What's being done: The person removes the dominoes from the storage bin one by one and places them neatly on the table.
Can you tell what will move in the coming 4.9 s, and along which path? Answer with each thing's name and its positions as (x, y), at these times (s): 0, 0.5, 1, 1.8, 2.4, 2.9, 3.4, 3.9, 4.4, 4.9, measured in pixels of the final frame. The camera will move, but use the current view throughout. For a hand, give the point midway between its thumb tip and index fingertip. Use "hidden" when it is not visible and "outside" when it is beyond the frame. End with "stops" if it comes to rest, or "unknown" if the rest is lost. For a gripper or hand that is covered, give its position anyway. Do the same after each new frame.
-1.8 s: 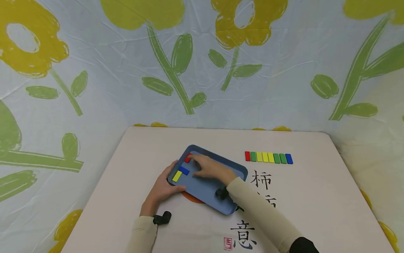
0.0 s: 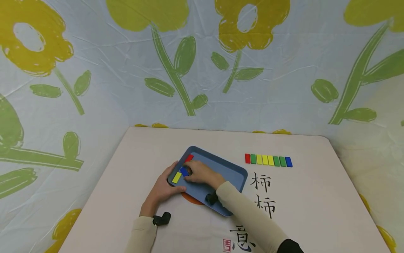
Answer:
blue domino: (184, 171) (187, 169) (193, 162) (218, 159) (241, 162) (260, 165) (280, 167) (292, 165) (297, 162) (295, 162)
right hand: (183, 173) (186, 170) (192, 163) (217, 160) (241, 162) (260, 166) (280, 168) (293, 167) (298, 164) (297, 164)

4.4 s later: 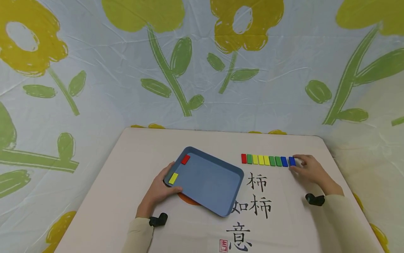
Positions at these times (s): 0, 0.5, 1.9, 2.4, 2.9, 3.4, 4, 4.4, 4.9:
right hand: (294, 163) (293, 163) (280, 152) (239, 153) (201, 163) (189, 167) (185, 163) (186, 161) (186, 160)

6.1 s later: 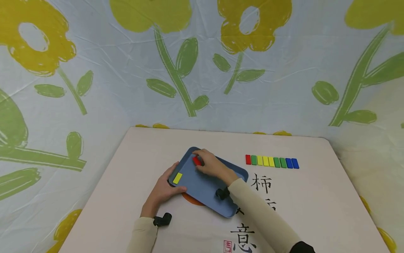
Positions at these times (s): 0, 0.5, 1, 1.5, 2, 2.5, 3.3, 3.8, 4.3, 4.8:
red domino: (196, 161) (206, 158) (222, 153) (242, 154) (262, 159) (287, 164) (303, 164) stops
right hand: (194, 160) (204, 159) (221, 154) (241, 155) (262, 159) (287, 165) (304, 165) stops

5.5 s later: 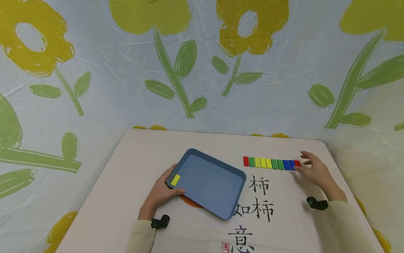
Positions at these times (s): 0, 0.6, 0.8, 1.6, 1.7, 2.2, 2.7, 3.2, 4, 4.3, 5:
right hand: (298, 160) (265, 153) (249, 154) (196, 169) (192, 170) (178, 177) (180, 179) (181, 182) (179, 183) stops

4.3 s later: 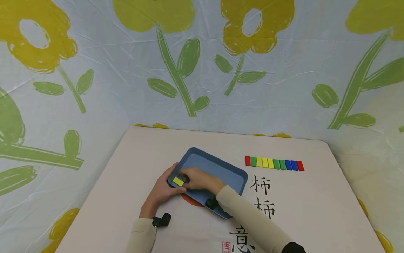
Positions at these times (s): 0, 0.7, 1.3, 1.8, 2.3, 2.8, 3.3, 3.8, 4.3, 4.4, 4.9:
yellow domino: (178, 181) (178, 181) (182, 178) (189, 173) (194, 169) (203, 167) (216, 164) (226, 165) (235, 168) (238, 170) (249, 174)
right hand: (179, 182) (179, 183) (181, 180) (189, 175) (193, 171) (203, 168) (215, 167) (226, 167) (236, 170) (238, 172) (250, 175)

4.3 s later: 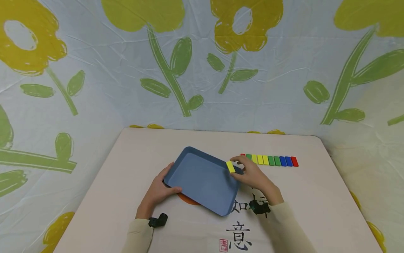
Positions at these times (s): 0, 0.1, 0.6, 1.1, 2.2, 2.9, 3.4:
yellow domino: (230, 167) (233, 168) (244, 171) (256, 175) (281, 177) (302, 162) (301, 161)
right hand: (231, 169) (233, 170) (245, 173) (257, 176) (282, 180) (304, 166) (304, 164)

